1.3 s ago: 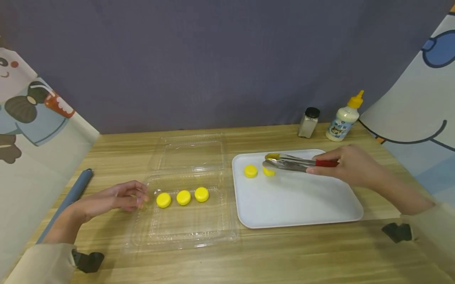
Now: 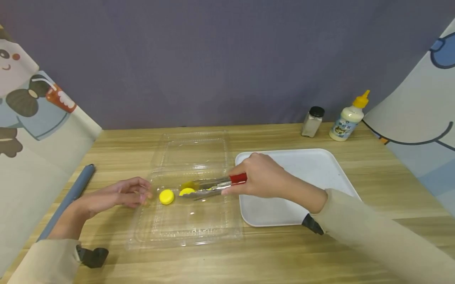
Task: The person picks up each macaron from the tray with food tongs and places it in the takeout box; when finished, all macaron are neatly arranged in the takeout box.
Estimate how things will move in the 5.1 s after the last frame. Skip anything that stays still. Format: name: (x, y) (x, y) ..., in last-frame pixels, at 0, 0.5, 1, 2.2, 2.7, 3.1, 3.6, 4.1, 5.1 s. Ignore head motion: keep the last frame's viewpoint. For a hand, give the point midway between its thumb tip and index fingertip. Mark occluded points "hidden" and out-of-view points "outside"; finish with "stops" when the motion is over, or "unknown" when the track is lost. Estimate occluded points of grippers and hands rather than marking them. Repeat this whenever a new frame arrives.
metal tongs with red handles: (229, 182) (203, 198) (196, 202) (230, 176) (282, 159) (308, 160) (312, 164) (310, 170) (311, 167)
yellow macaron: (188, 192) (166, 209) (161, 214) stops
right hand: (227, 188) (207, 206) (199, 212) (227, 181) (282, 160) (309, 160) (314, 167) (311, 173) (313, 172)

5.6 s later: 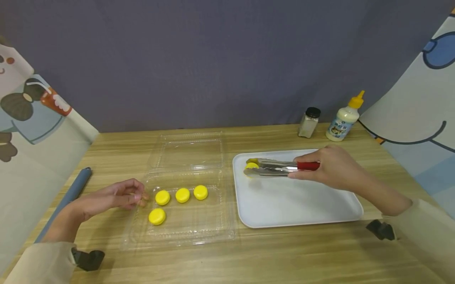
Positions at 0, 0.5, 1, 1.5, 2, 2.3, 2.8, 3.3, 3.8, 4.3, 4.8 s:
metal tongs with red handles: (294, 167) (270, 171) (237, 184) (217, 196) (212, 198) (214, 195) (230, 181) (259, 169) (280, 164) (285, 165) (286, 166)
yellow macaron: (252, 166) (225, 175) (195, 194) (182, 210) (177, 212) stops
right hand: (297, 172) (269, 176) (237, 191) (224, 204) (216, 207) (214, 202) (230, 191) (257, 173) (277, 166) (282, 169) (282, 170)

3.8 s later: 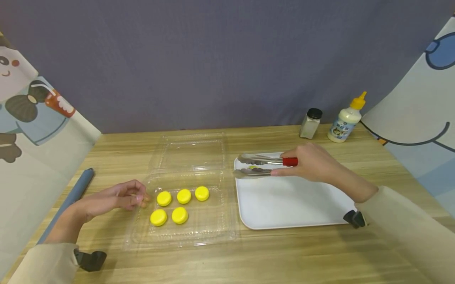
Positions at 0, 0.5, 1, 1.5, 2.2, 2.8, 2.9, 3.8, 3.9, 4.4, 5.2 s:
metal tongs with red handles: (282, 165) (286, 166) (287, 167) (290, 166) (282, 166) (249, 182) (244, 186) (232, 193) (232, 193) (236, 190) (282, 161)
yellow macaron: (253, 170) (253, 170) (253, 170) (255, 165) (241, 168) (209, 192) (206, 196) (200, 209) stops
right hand: (279, 167) (284, 169) (284, 171) (287, 171) (279, 171) (249, 192) (246, 196) (235, 204) (235, 204) (233, 197) (278, 161)

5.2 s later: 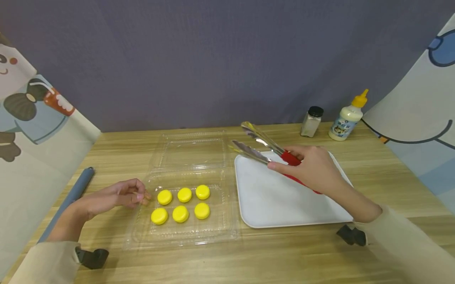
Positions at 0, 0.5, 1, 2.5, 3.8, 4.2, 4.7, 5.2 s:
metal tongs with red handles: (283, 160) (334, 163) (370, 170) (376, 186) stops
right hand: (279, 160) (333, 156) (369, 167) (377, 186) (283, 148) (246, 150) (229, 153) (227, 154)

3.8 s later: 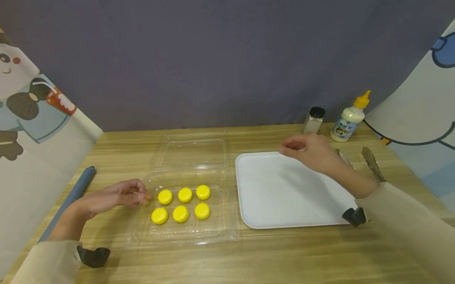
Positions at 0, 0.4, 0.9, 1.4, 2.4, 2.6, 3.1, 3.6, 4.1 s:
clear plastic takeout box: (188, 188) (188, 188) (188, 188) (188, 185) (188, 178) (188, 176) (186, 175) stops
right hand: (284, 148) (247, 151) (230, 154) (227, 154) (227, 148) (227, 143) (234, 136) (230, 144) (229, 139)

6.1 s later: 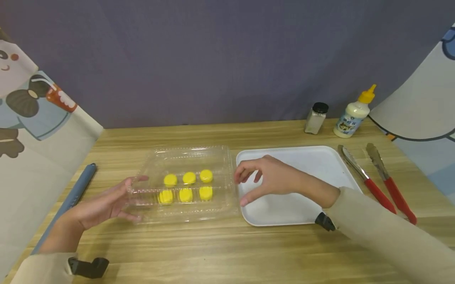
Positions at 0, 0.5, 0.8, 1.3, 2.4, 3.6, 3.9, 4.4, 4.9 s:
left hand: (140, 179) (142, 190) (143, 189) (143, 188) (139, 221) (138, 219) stops
right hand: (239, 193) (239, 202) (240, 198) (242, 216) (238, 216) (237, 215) (239, 215) stops

